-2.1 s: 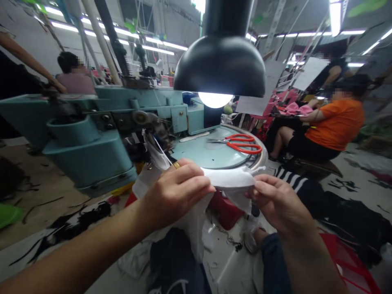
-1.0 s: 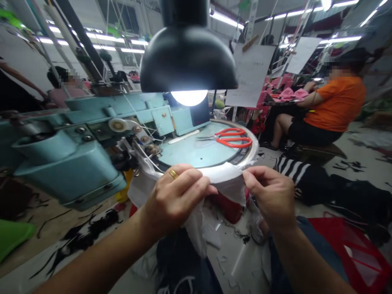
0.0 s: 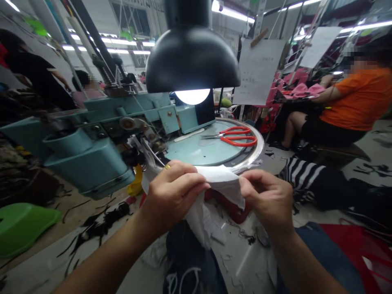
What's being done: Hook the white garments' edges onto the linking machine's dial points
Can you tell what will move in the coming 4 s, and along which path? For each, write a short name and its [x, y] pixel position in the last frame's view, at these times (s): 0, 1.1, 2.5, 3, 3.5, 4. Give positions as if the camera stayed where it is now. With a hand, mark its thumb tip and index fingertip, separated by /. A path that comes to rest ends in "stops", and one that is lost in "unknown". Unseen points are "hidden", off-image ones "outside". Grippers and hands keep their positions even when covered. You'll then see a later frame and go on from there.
white garment piece: [199, 203] [205, 209] [215, 214] [217, 202] [222, 199] [216, 202]
left hand: [204, 184]/[206, 182] [217, 182]/[218, 178] [228, 178]/[228, 177] [224, 169]/[227, 172] [226, 169]/[231, 172] [224, 169]/[227, 173]
right hand: [241, 179]/[238, 182] [233, 176]/[231, 179] [233, 175]/[233, 179] [228, 178]/[226, 180] [227, 177]/[228, 180] [228, 174]/[224, 178]

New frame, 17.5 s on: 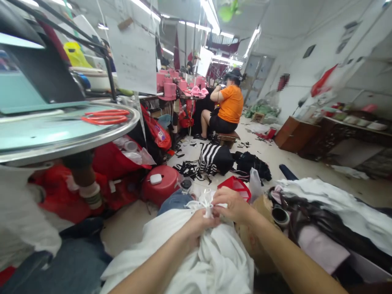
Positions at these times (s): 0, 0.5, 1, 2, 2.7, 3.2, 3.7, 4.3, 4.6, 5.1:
red-handled scissors: [100, 118] [100, 118] [92, 117] [243, 223] [234, 220] [119, 123] [94, 123] stops
white garment piece: hidden hidden hidden hidden hidden hidden [181, 248] [193, 228] [183, 247] [136, 218]
bundle of white garments: [193, 253] [180, 217] [189, 229] [207, 255] [203, 256] [123, 238] stops
left hand: [221, 221]/[219, 215] [190, 188]/[193, 183] unknown
right hand: [212, 211]/[211, 213] [141, 157]/[134, 156] [96, 118]/[98, 109] [241, 238]/[250, 230] [232, 239]/[239, 226] [131, 127]/[126, 124] [205, 220]/[204, 218] [222, 190]/[223, 188] [202, 218]/[203, 223] [170, 203]/[173, 202]

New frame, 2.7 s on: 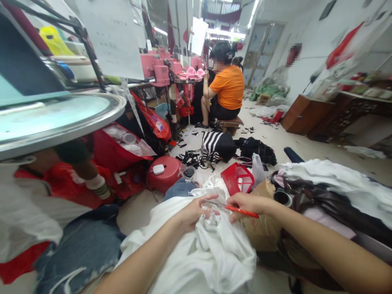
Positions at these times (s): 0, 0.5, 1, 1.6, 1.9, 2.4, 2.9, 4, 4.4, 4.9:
red-handled scissors: [233, 209] [97, 115] [72, 117] stops
white garment piece: hidden hidden [176, 239] [189, 219] [180, 237] [125, 214] outside outside outside outside
bundle of white garments: [199, 245] [133, 232] stops
left hand: [215, 220]/[217, 199] [150, 216]/[161, 203] [152, 240]/[156, 228] [169, 211]/[169, 210] [175, 214]/[185, 205] [128, 210]/[118, 208] outside outside outside outside
right hand: [229, 228]/[237, 214] [104, 118]/[98, 114] [199, 211]/[199, 209] [219, 180]/[219, 178] [199, 208]/[200, 213] [163, 196]/[166, 195] [47, 213]/[54, 210] [28, 161]/[36, 167] [21, 161]/[30, 168] [14, 161]/[26, 167]

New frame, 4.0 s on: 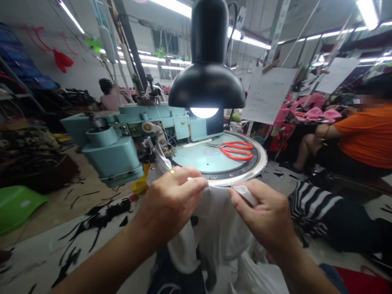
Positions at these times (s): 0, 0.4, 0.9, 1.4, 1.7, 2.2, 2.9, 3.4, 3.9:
white garment piece: [214, 225] [210, 229] [208, 229] [209, 227] [208, 228] [203, 226] [203, 223] stops
left hand: [201, 187]/[207, 185] [207, 190]/[208, 185] [206, 190]/[208, 185] [210, 190]/[214, 187] [212, 190]/[214, 187] [209, 190]/[211, 186] [214, 190]/[216, 186] [214, 190]/[216, 188] unknown
right hand: [233, 190]/[232, 194] [233, 191]/[233, 197] [231, 189]/[232, 195] [230, 189]/[230, 191] [229, 191]/[229, 194] [225, 187]/[225, 189] [225, 186]/[224, 189] [226, 188]/[225, 190] [223, 185]/[224, 186]

